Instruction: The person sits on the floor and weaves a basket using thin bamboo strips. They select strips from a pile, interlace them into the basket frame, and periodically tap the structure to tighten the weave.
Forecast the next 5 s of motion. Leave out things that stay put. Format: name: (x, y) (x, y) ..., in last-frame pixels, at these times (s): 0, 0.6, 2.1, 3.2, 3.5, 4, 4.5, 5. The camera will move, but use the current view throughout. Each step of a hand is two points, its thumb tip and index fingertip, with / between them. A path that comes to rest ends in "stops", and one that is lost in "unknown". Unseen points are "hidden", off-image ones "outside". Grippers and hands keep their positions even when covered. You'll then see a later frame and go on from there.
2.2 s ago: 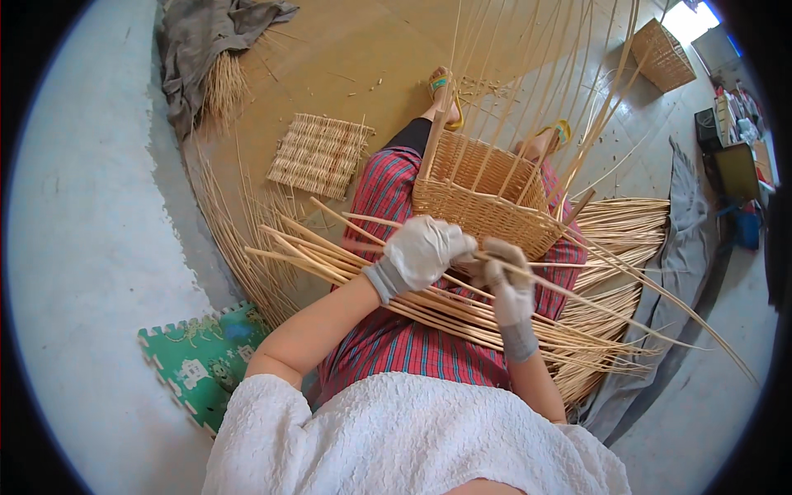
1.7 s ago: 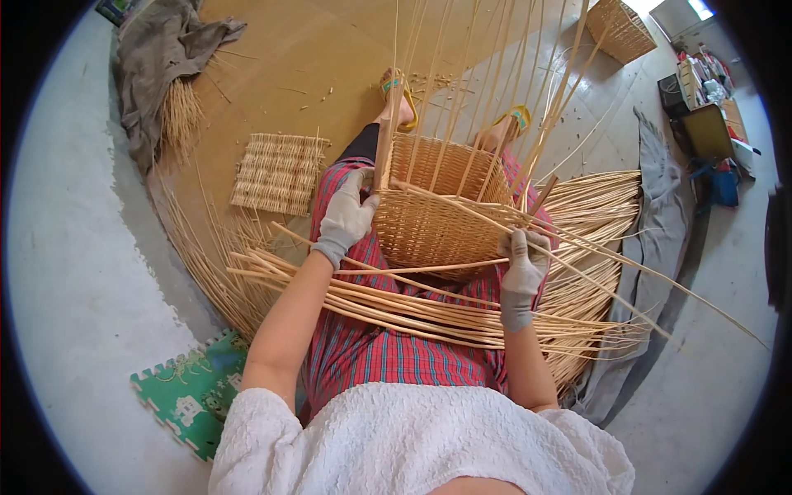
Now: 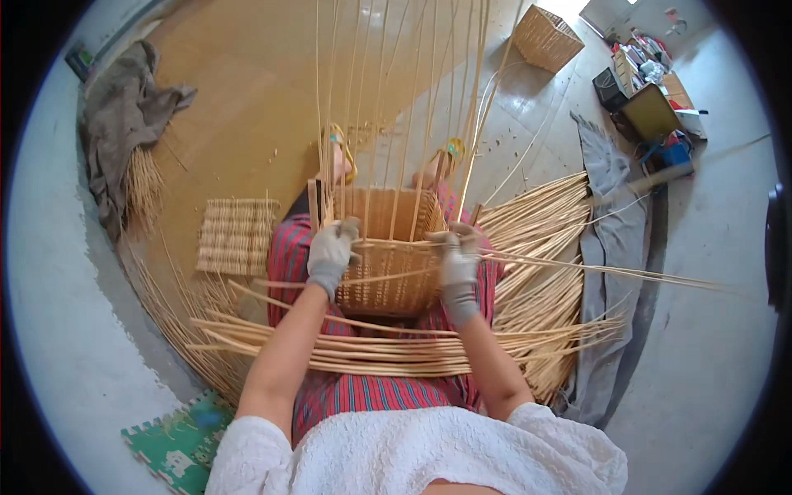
thin bamboo strip: hidden hidden (472, 272) (389, 399) (391, 388) (189, 189) (209, 336) (218, 341)
left hand: (354, 218)/(347, 229) (405, 244)/(395, 253) (343, 321)/(361, 304) (319, 261)/(318, 229) (311, 258)/(316, 229) (315, 253)/(312, 232) (307, 260)/(306, 240) (311, 258)/(309, 240)
right hand: (455, 236)/(458, 230) (466, 231)/(476, 204) (462, 274)/(441, 275) (303, 322)/(306, 311) (310, 315)/(309, 305) (210, 224)/(219, 216) (225, 329)/(232, 320) (230, 337)/(235, 326)

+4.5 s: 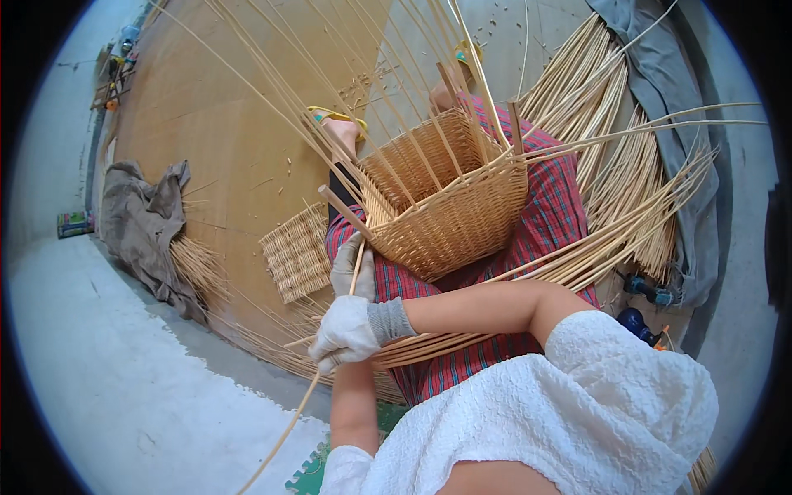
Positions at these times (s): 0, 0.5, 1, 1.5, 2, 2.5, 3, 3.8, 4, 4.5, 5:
thin bamboo strip: (317, 377) (327, 378) (309, 369) (325, 371) (332, 375) (340, 381) (471, 211) (582, 175) (537, 156) (470, 149) hidden
left hand: (372, 249)/(360, 230) (374, 244)/(363, 228) (376, 241)/(360, 221) (380, 242)/(363, 226) (380, 244)/(364, 231) (367, 247)/(358, 224) (310, 209)/(354, 222) (402, 219)/(381, 215) (399, 215)/(382, 213) (394, 208)/(382, 212) (362, 205)/(355, 208)
right hand: (326, 369)/(328, 354) (334, 372)/(334, 357) (319, 365)/(320, 351) (338, 365)/(336, 349) (341, 370)/(339, 356) (349, 378)/(350, 360) (432, 203)/(419, 215) (455, 200)/(454, 195) (431, 196)/(424, 189) (441, 184)/(433, 169) (487, 154)/(496, 144)

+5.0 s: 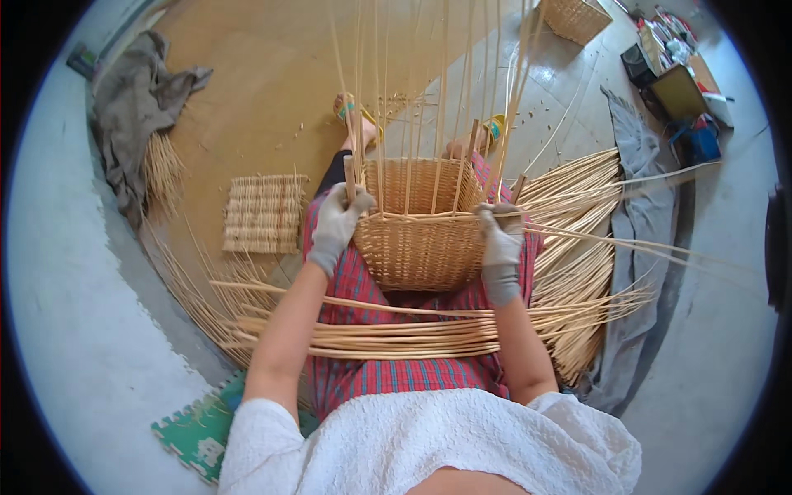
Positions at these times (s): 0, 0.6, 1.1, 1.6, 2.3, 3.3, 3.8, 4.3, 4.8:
unfinished woven basket with upright stakes: (421, 223) (426, 224) (431, 227) (433, 223) (432, 222) (502, 235) (486, 210) (469, 201) (454, 197)
left hand: (361, 194)/(352, 194) (417, 211)/(409, 214) (425, 194)/(416, 207) (447, 200)/(440, 197) (455, 214)/(452, 194) (508, 271)/(510, 258) (364, 226)/(328, 186) (396, 210)/(396, 192) (479, 223)/(481, 177)
right hand: (482, 208)/(493, 204) (482, 192)/(493, 180) (512, 217)/(511, 208) (532, 226)/(544, 222) (495, 210)/(492, 210) (551, 146)/(551, 131) (483, 219)/(485, 205) (514, 171)/(507, 169) (533, 192)/(536, 171)

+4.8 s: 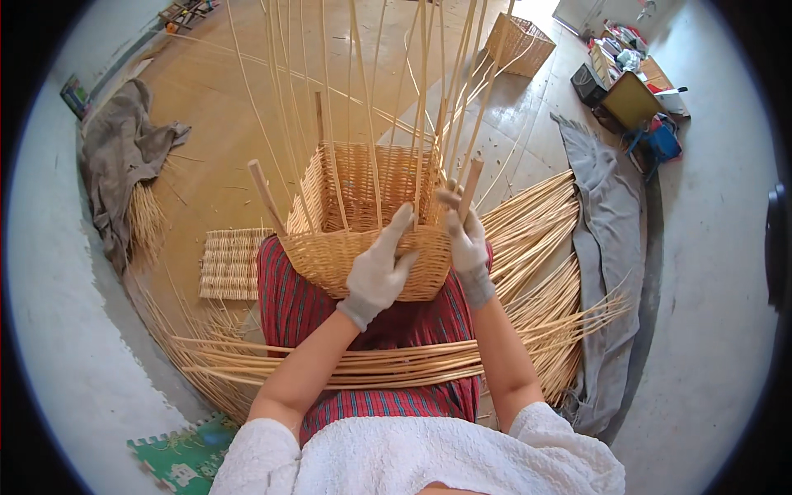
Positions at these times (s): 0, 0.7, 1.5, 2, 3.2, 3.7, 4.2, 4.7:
unfinished woven basket with upright stakes: (369, 225) (365, 233) (371, 233) (371, 233) (371, 233) (377, 225) (383, 222) (388, 221)
thin bamboo strip: hidden hidden hidden (421, 289) (574, 251) (555, 241) (559, 225) (508, 213)
left hand: (405, 250)/(398, 208) (391, 240)/(398, 232) (426, 352)/(418, 348) (409, 301)/(409, 292) (393, 291)/(392, 283) (375, 248)/(370, 212) (430, 230)/(423, 227) (429, 233)/(422, 238)
right hand: (452, 215)/(455, 196) (417, 250)/(417, 235) (521, 63)/(613, 31) (409, 318)/(398, 308) (518, 260)/(523, 252) (571, 239)/(570, 232) (543, 219)/(540, 216) (523, 192)/(522, 179)

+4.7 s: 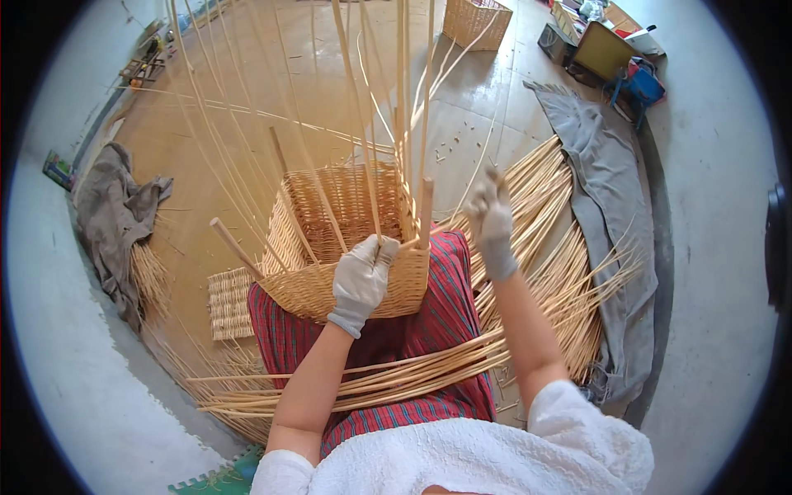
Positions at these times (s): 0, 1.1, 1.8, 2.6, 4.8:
thin bamboo strip: (476, 204) (272, 311) (339, 127) hidden hidden
left hand: (395, 246)/(392, 250) (421, 249)/(407, 216) (418, 163)/(408, 155) (360, 274)/(364, 241) (380, 255)/(377, 253)
right hand: (489, 178)/(486, 164) (369, 300)/(368, 297) (403, 236)/(416, 226) (397, 280)/(392, 256) (467, 225)/(471, 215)

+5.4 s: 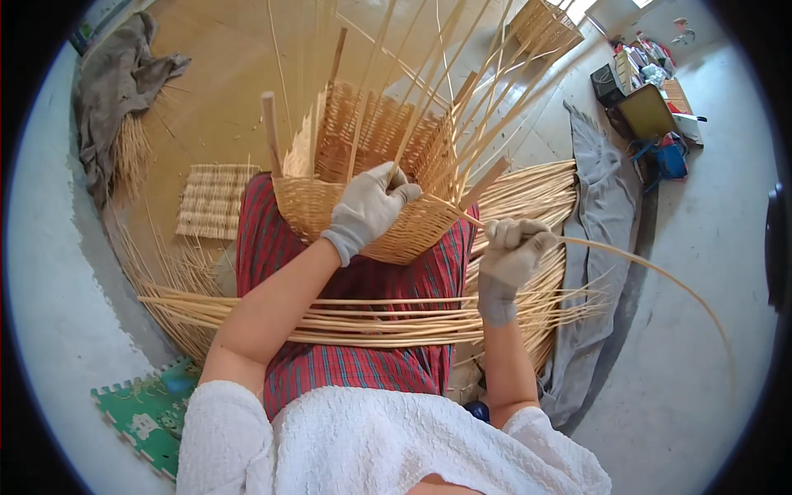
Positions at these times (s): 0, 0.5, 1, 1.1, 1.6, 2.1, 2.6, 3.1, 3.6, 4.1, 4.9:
unfinished woven basket with upright stakes: (369, 179) (362, 180) (362, 180) (362, 180) (377, 170) (379, 167) (371, 171) (376, 169) (363, 173) (373, 171) (369, 177)
thin bamboo strip: (569, 240) (569, 223) (569, 223) (569, 223) (569, 223) (569, 223) (569, 223) (569, 223) (569, 223) (569, 223) hidden
thin bamboo strip: hidden hidden (386, 291) (402, 257) (522, 222) (501, 216) (528, 232) (419, 55) (524, 249) (504, 121) hidden
left hand: (417, 185)/(401, 191) (385, 210)/(376, 194) (274, 285)/(275, 276) (258, 251)/(257, 246) (314, 183)/(305, 148) (313, 192)/(301, 150) (378, 174)/(364, 166) (378, 169)/(366, 177) (377, 152)/(360, 131) (430, 187)/(423, 185) (267, 291)/(263, 287)
right hand: (560, 226)/(531, 223) (454, 256)/(449, 240) (417, 294)/(423, 287) (455, 267)/(460, 263) (539, 228)/(541, 221) (526, 221)/(527, 217) (511, 227)/(515, 220) (455, 64)/(458, 18) (501, 228)/(494, 217) (517, 149)/(528, 145) (405, 302)/(406, 296)

